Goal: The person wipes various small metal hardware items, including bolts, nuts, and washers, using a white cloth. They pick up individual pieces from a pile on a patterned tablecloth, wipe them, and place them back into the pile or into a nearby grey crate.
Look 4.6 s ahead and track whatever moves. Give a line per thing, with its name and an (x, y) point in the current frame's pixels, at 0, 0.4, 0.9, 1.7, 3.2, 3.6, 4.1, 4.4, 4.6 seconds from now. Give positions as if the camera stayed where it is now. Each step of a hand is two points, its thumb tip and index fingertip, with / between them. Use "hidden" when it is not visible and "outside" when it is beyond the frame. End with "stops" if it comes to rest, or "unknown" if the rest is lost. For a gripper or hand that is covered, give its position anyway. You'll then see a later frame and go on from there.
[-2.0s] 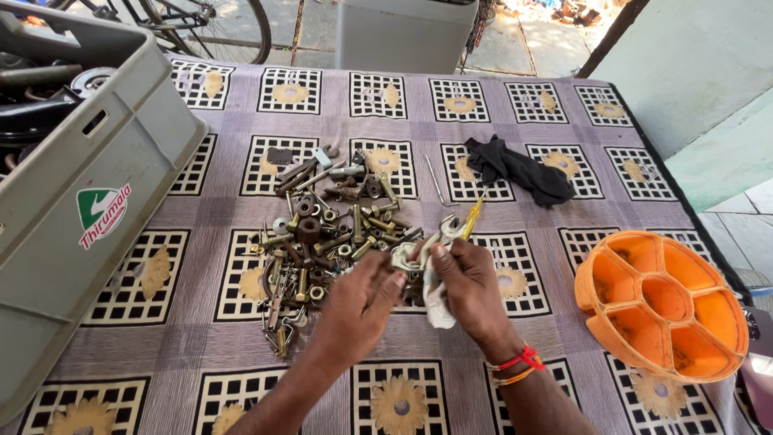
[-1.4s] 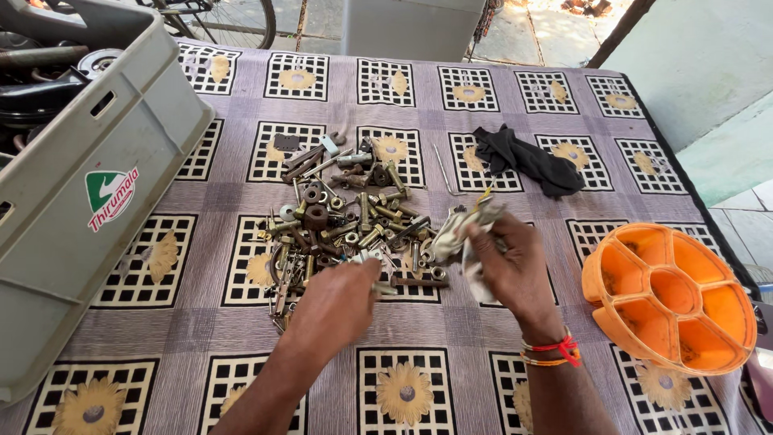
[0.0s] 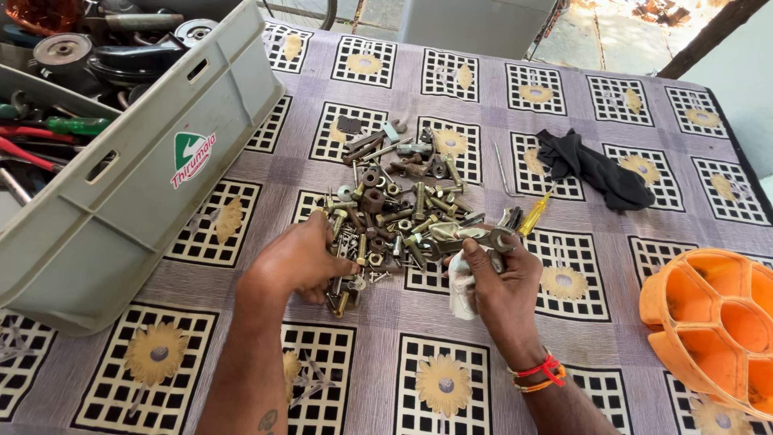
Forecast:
white cloth: (463, 278) (447, 290) (414, 299) (415, 305) (434, 307) (432, 284) (443, 274) (450, 307) (479, 279)
large dull steel spanners: (469, 238) (440, 257) (409, 265) (412, 282) (421, 267) (427, 263) (434, 232) (426, 233) (390, 232)
pile of nuts and bolts: (389, 205) (407, 207) (400, 208) (423, 194) stops
left hand: (351, 268)/(325, 241) (371, 227)/(359, 211) (341, 226)/(323, 220) (343, 247)/(327, 265) (447, 282)/(458, 269) (433, 248)/(431, 248) (443, 246)/(446, 237) (419, 222)/(426, 224) (378, 203)/(391, 200)
right hand: (468, 245)/(463, 242) (445, 263)/(437, 251) (410, 271)/(401, 261) (412, 287)/(402, 273) (434, 296)/(428, 273) (432, 296)/(440, 288) (451, 269)/(450, 248) (431, 280)/(451, 276) (489, 253)/(484, 251)

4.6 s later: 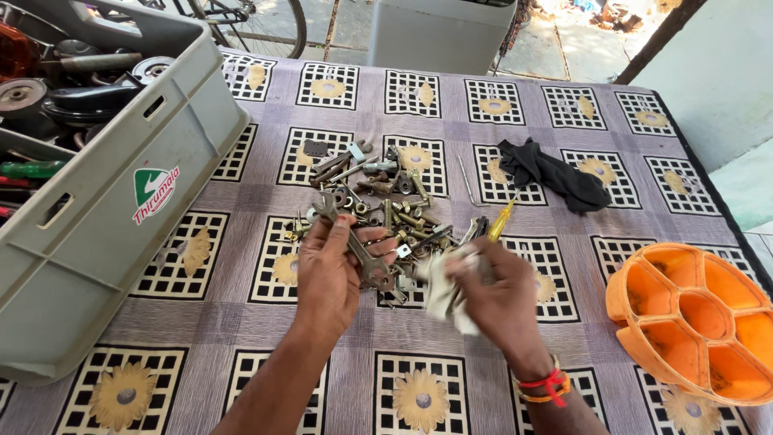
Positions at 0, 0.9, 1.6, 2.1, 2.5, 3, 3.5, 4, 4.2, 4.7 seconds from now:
white cloth: (447, 288) (419, 268) (442, 256) (443, 250) (474, 231) (438, 266) (429, 267) (428, 287) (416, 310) (421, 309)
large dull steel spanners: (356, 248) (372, 245) (401, 259) (422, 270) (451, 263) (440, 254) (447, 255) (432, 251) (405, 256) (399, 253)
left hand: (342, 219)/(355, 216) (364, 226)/(392, 220) (428, 288)/(450, 294) (428, 285)/(436, 276) (435, 283)/(449, 287) (425, 273)/(440, 287) (426, 271)/(441, 285) (385, 241)/(388, 246) (406, 257)/(422, 253) (387, 244)/(402, 244)
right hand: (455, 261)/(451, 260) (442, 312)/(422, 290) (448, 244)/(445, 239) (437, 253)/(440, 234) (477, 222)/(482, 214) (442, 248)/(420, 256) (449, 253)/(415, 251) (437, 258)/(420, 264) (411, 276)/(399, 262) (409, 295)/(400, 278)

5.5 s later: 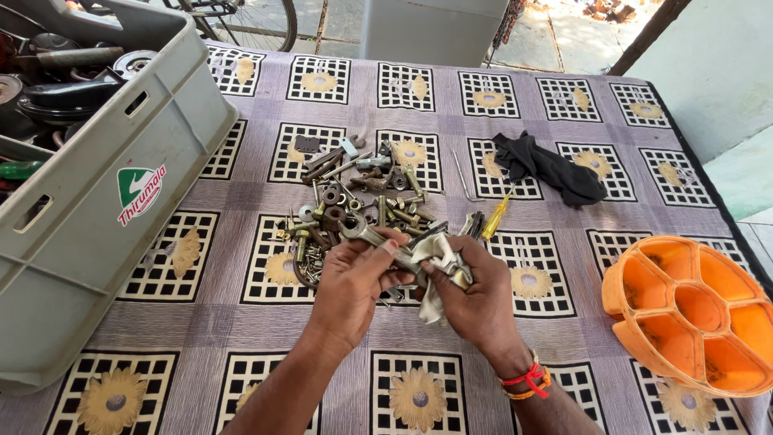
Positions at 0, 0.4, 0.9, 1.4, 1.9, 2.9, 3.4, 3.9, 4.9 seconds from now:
white cloth: (437, 268) (475, 251) (435, 274) (430, 276) (431, 277) (538, 241) (548, 247) (512, 257) (432, 256)
large dull steel spanners: (386, 247) (386, 247) (383, 241) (225, 178) outside hidden hidden hidden hidden
small shiny spanner: hidden hidden hidden hidden hidden (462, 237) (462, 237) (462, 237) (401, 237)
left hand: (391, 245)/(400, 245) (385, 243)/(389, 238) (385, 242)/(392, 243) (219, 163)/(232, 154) outside (346, 213)/(347, 206) (417, 266)/(419, 260) (450, 270)/(437, 254) (388, 223)/(387, 222)
right hand: (426, 268)/(428, 250) (473, 232)/(475, 225) (424, 268)/(422, 254) (432, 275)/(439, 232) (433, 278)/(434, 245) (596, 204)/(552, 209) (514, 222)/(560, 206) (512, 253)/(517, 219) (434, 267)/(435, 241)

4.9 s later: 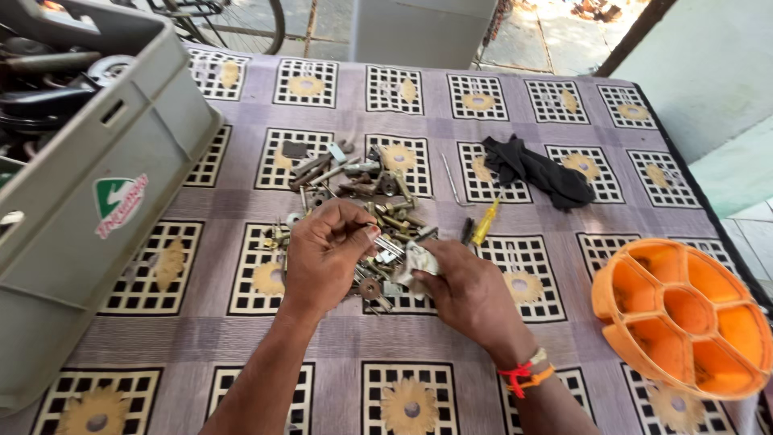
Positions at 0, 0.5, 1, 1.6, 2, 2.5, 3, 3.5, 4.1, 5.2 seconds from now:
white cloth: (418, 263) (410, 317) (429, 278) (459, 244) (461, 262) (525, 249) (463, 262) (442, 275) (444, 297) (439, 283)
small shiny spanner: (386, 244) (390, 264) (421, 277) (412, 274) (419, 286) (436, 262) (431, 302) (420, 260) (419, 257) outside
small steel spanner: hidden hidden hidden hidden hidden hidden hidden hidden (426, 246) (391, 237)
left hand: (373, 231)/(372, 229) (387, 252)/(396, 246) (414, 259)/(417, 238) (412, 261)/(432, 254) (425, 270)/(444, 280) (420, 271)/(430, 286) (438, 296)/(445, 288) (427, 281)/(436, 273) (406, 264)/(421, 240) (407, 245)/(412, 242)
right hand: (420, 274)/(421, 247) (409, 292)/(380, 283) (422, 272)/(421, 260) (458, 250)/(466, 211) (446, 257)/(450, 241) (534, 218)/(528, 216) (454, 242)/(456, 227) (440, 252)/(422, 245) (429, 276)/(419, 278) (420, 265)/(425, 256)

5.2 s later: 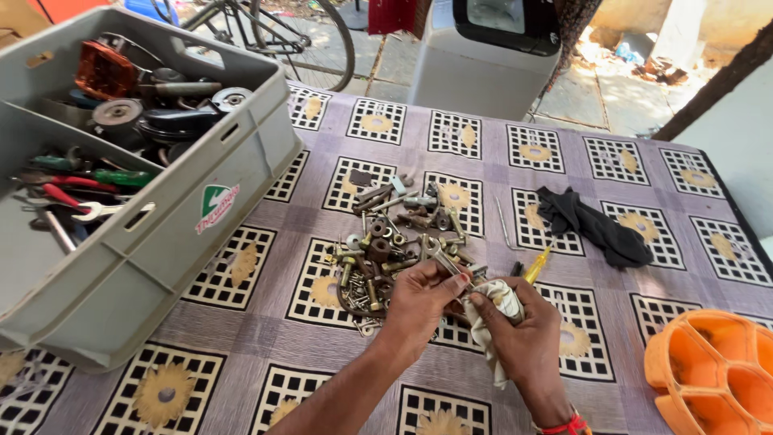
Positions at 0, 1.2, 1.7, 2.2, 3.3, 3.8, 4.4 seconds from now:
white cloth: (493, 317) (516, 313) (534, 291) (489, 323) (510, 310) (505, 313) (489, 320)
rusty hooked rod: (355, 311) (355, 311) (355, 311) (375, 310) (397, 293) (465, 302) (462, 295)
left hand: (464, 275)/(469, 273) (40, 112)/(52, 128) (384, 245)/(388, 235) (345, 311)/(351, 305) (367, 269)/(365, 267) (446, 305)/(442, 307) (442, 295)/(442, 296)
right hand: (476, 296)/(481, 288) (502, 294)/(507, 282) (518, 284)/(527, 275) (477, 337)/(479, 307) (497, 318)/(504, 293) (493, 302)/(500, 275) (501, 321)/(490, 295)

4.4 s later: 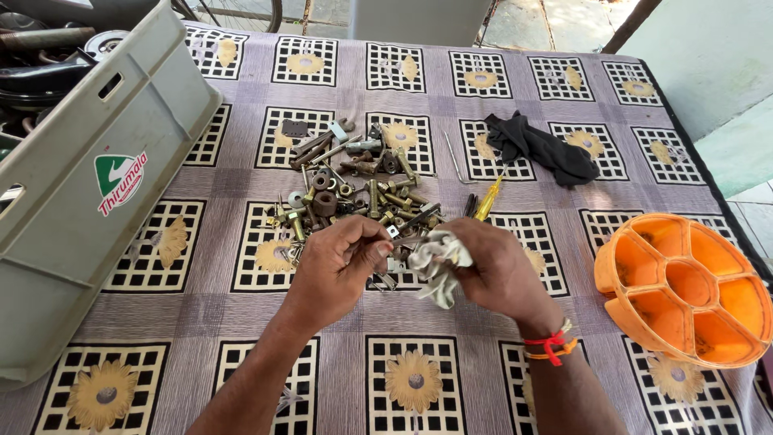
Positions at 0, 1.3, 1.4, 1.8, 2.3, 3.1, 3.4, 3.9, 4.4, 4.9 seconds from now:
white cloth: (440, 263) (481, 234) (483, 231) (513, 221) (536, 218) (515, 226) (518, 225) (516, 223) (516, 226) (475, 242)
rusty hooked rod: (405, 242) (455, 191) (456, 184) (491, 166) (516, 157) (490, 171) (489, 170) (491, 168) (488, 172) (446, 198)
left hand: (389, 246)/(388, 246) (403, 293)/(409, 258) (428, 325)/(451, 296) (436, 274)/(470, 266) (434, 219)/(438, 192) (383, 269)/(380, 198) (408, 220)/(393, 181) (464, 306)/(475, 290) (346, 243)/(343, 235) (357, 237)/(340, 238)
right hand: (452, 263)/(438, 238) (488, 219)/(492, 203) (492, 215)/(494, 200) (521, 199)/(530, 191) (548, 194)/(554, 190) (521, 204)/(532, 198) (521, 203)/(533, 196) (522, 202)/(534, 195) (518, 204)/(530, 196) (480, 227)/(481, 213)

